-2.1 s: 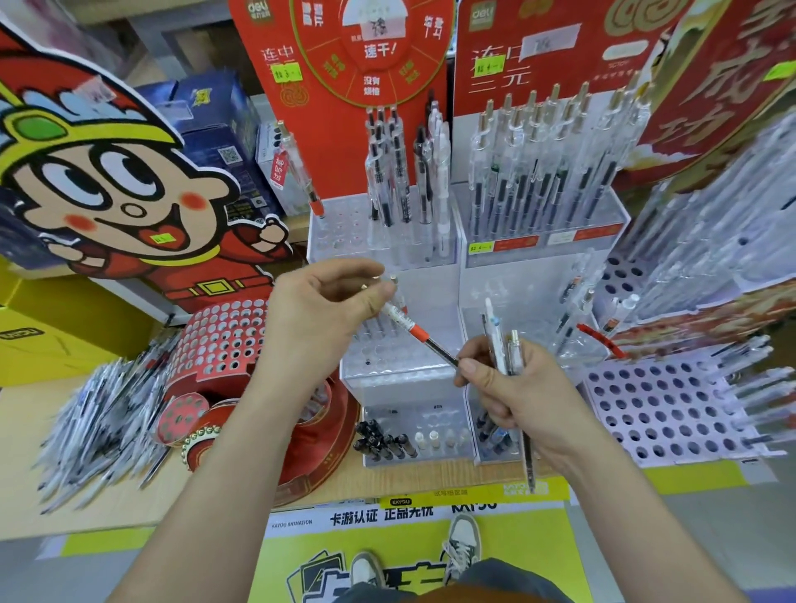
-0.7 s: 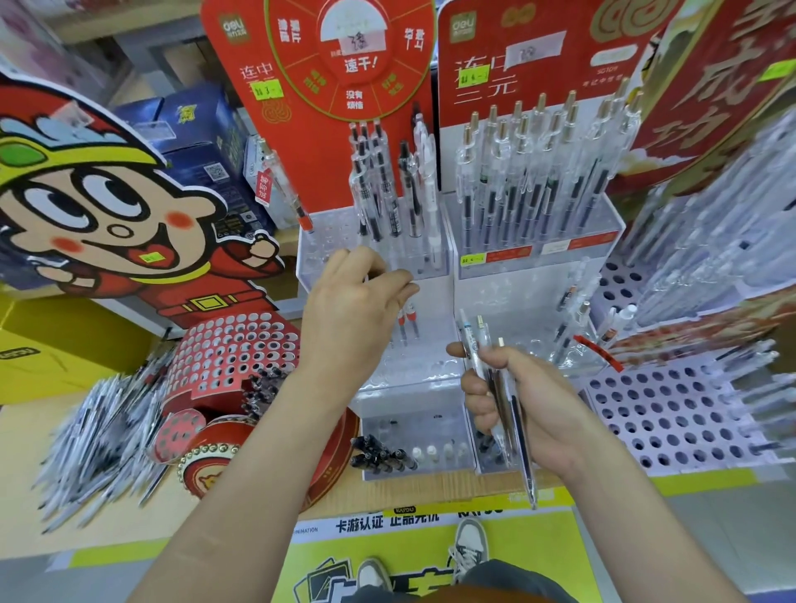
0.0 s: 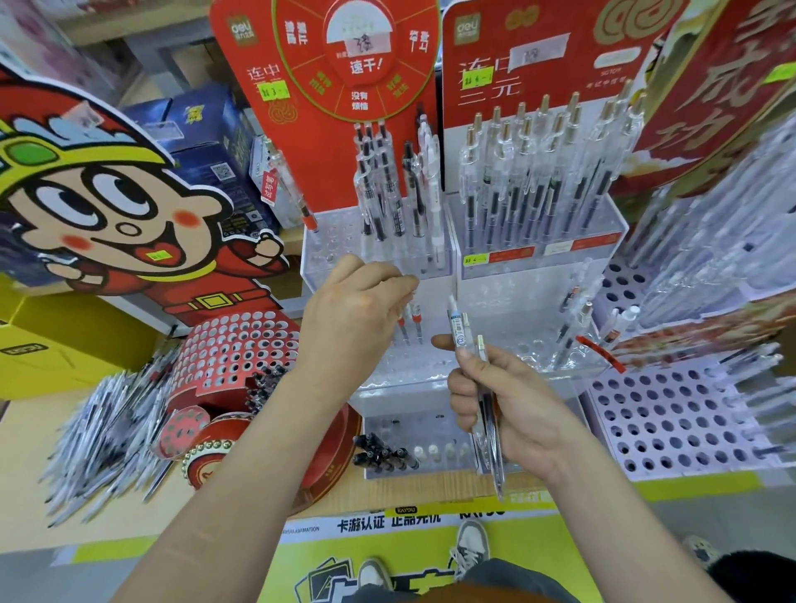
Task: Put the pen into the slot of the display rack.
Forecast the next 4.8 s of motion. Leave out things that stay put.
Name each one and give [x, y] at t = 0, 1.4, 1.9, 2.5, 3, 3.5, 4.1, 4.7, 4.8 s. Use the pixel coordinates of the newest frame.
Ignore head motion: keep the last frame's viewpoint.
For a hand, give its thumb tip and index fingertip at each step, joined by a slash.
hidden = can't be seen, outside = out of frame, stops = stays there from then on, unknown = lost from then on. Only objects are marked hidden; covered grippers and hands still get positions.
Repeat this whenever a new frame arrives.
clear pen with red band: [412, 311] [404, 310] [419, 319] [431, 316] [431, 316] [431, 316] [431, 316] hidden hidden
clear pen with red band: [491, 419] [537, 385] [530, 397] [514, 396] [504, 397] [501, 401] [475, 402] [453, 364] [440, 323]
white pen with blue label: [468, 373] [516, 370] [509, 380] [492, 374] [476, 366] [466, 367] [425, 362] [470, 361] [502, 360]
left hand: [403, 288]/[405, 277] [394, 276]/[380, 256] [433, 290]/[423, 283] [438, 275]/[425, 272] [431, 272]/[423, 273] [435, 313]/[437, 294] [401, 297]/[397, 298] [441, 335]/[440, 322] [412, 289]/[407, 271]
right hand: [451, 352]/[427, 339] [503, 363]/[488, 362] [494, 367]/[477, 365] [479, 371]/[467, 363] [471, 367]/[458, 358] [474, 364]/[437, 364] [465, 384]/[432, 362] [457, 378]/[448, 362] [499, 370]/[479, 358]

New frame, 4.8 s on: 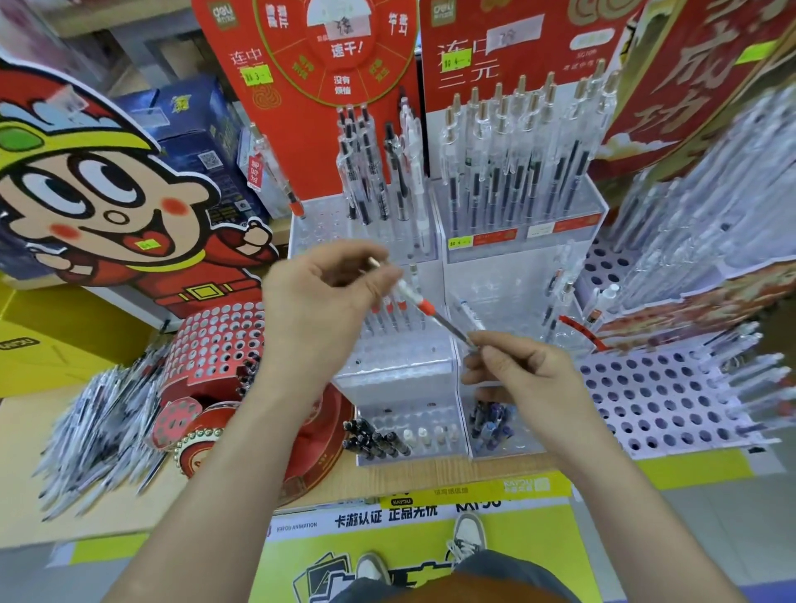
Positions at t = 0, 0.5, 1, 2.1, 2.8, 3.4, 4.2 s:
clear pen with red band: [425, 306] [421, 280] [426, 288] hidden [435, 298] stops
white pen with blue label: [486, 341] [498, 346] [491, 340] [472, 340] [492, 425] [593, 525] [663, 450]
left hand: [395, 269]/[390, 251] [423, 252]/[412, 241] [437, 260]/[425, 252] [435, 259]/[429, 254] [477, 365]/[474, 361] [491, 425]/[504, 397] [590, 436]/[592, 403]
right hand: [484, 351]/[464, 339] [507, 358]/[508, 345] [497, 352]/[484, 342] [487, 355]/[470, 345] [499, 424]/[482, 407] [599, 503]/[589, 477] [657, 429]/[639, 413]

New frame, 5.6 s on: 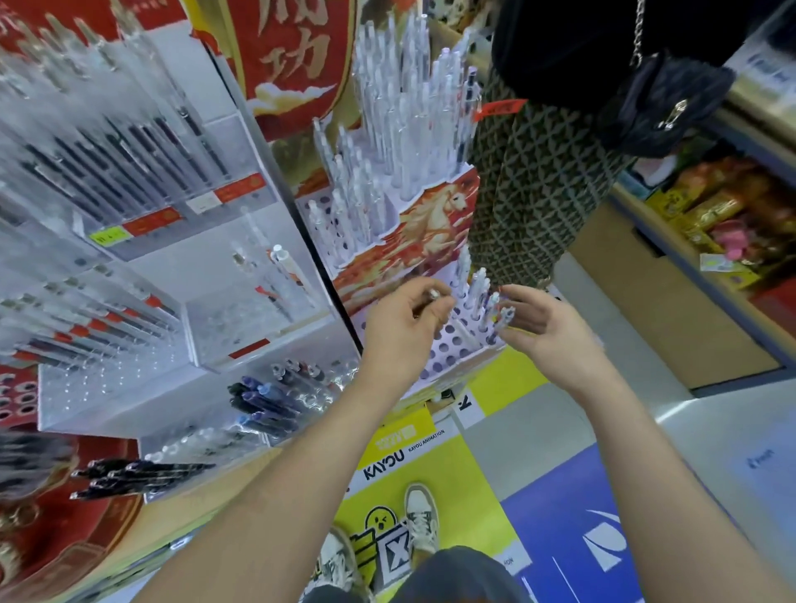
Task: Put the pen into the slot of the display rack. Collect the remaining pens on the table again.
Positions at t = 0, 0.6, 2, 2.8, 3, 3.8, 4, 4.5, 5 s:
white pen with blue label: [450, 311] [490, 322] hidden hidden hidden hidden hidden hidden hidden
left hand: [448, 298]/[452, 296] [490, 317]/[491, 308] [330, 360]/[345, 348] outside outside outside outside outside outside
right hand: [498, 332]/[497, 289] [498, 334]/[508, 307] [384, 333]/[368, 331] outside outside outside outside outside outside

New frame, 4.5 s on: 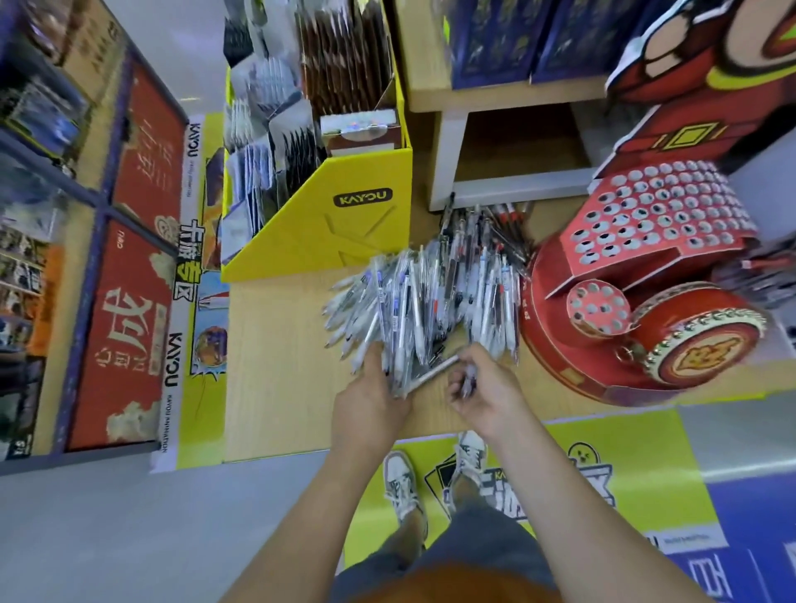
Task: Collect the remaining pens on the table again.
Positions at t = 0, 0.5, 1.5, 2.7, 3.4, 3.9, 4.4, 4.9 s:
bunch of assorted pens: [469, 373] [474, 389] [466, 352] [499, 389] [503, 432] [487, 418] [476, 418] [584, 387]
left hand: [402, 389]/[377, 341] [388, 398]/[369, 344] [405, 307]/[390, 309] [485, 410]/[485, 367] [437, 427]/[443, 394] [425, 413]/[427, 401] [468, 442]/[455, 421] [596, 322]/[590, 306]
right hand: [451, 359]/[453, 357] [462, 375]/[467, 376] [426, 355]/[428, 390] [487, 364]/[468, 377] [494, 378]/[504, 387] [476, 370]/[483, 383] [439, 374]/[453, 368] [538, 400]/[554, 399]

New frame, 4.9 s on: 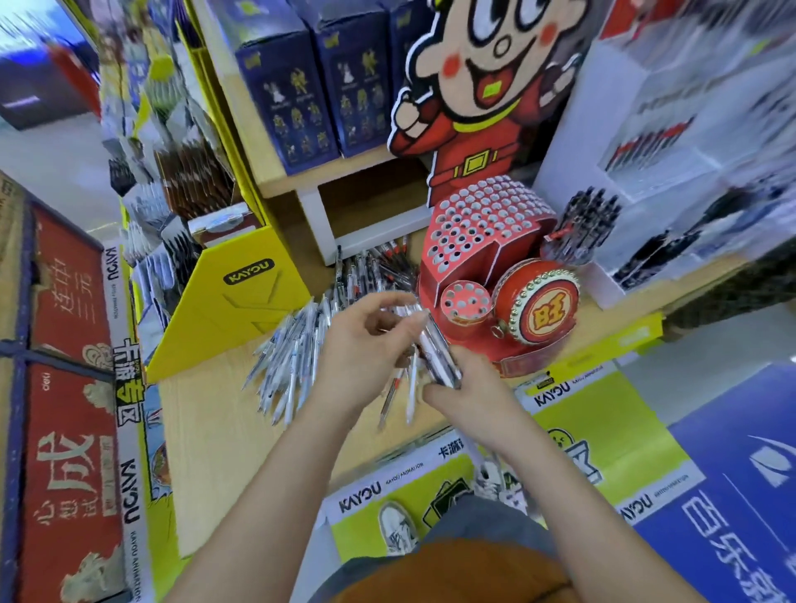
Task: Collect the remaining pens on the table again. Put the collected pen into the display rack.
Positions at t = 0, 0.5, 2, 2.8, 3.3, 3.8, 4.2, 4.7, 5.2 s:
bunch of assorted pens: [442, 363] [599, 300] outside outside outside outside outside outside outside
left hand: [425, 312]/[420, 302] [549, 235]/[541, 225] [761, 66]/[756, 76] outside outside outside outside outside outside
right hand: [422, 387]/[427, 381] [574, 320]/[567, 304] outside/[779, 121] outside outside outside outside outside outside

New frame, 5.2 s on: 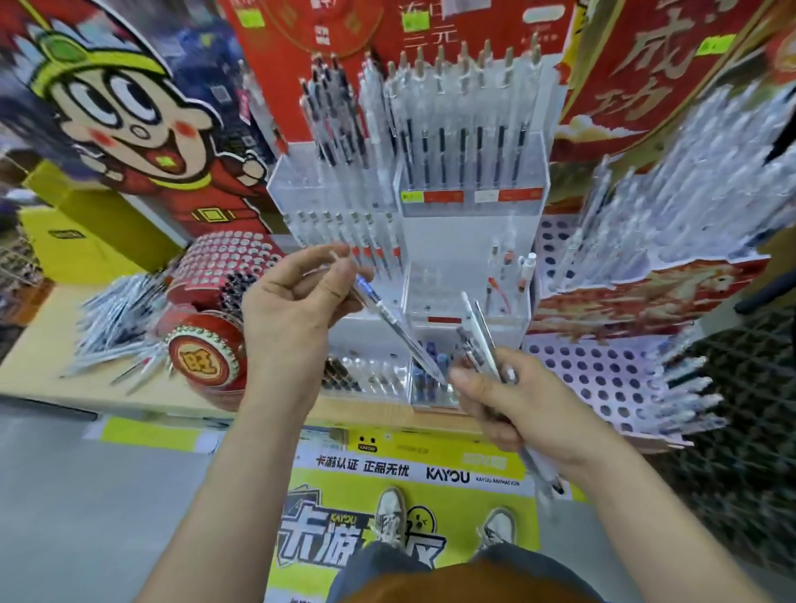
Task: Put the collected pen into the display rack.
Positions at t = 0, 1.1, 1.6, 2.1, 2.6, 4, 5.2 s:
bunch of assorted pens: [505, 395] [487, 363] [476, 357] [483, 368] [512, 391] outside [650, 421]
clear pen with blue band: [396, 323] [415, 262] [415, 274] stops
white pen with blue label: [488, 348] [474, 307] [463, 303] [454, 306] [472, 308] [646, 396] hidden
left hand: [350, 262]/[351, 251] [409, 243]/[412, 221] [402, 239]/[403, 221] [442, 251]/[439, 256] [464, 290]/[471, 269] [639, 387]/[645, 377] [616, 421]/[592, 407]
right hand: [452, 382]/[454, 385] [449, 331]/[426, 315] [435, 324]/[418, 312] [429, 335]/[410, 326] [452, 362]/[434, 351] [754, 401]/[751, 394] [648, 347]/[619, 331]

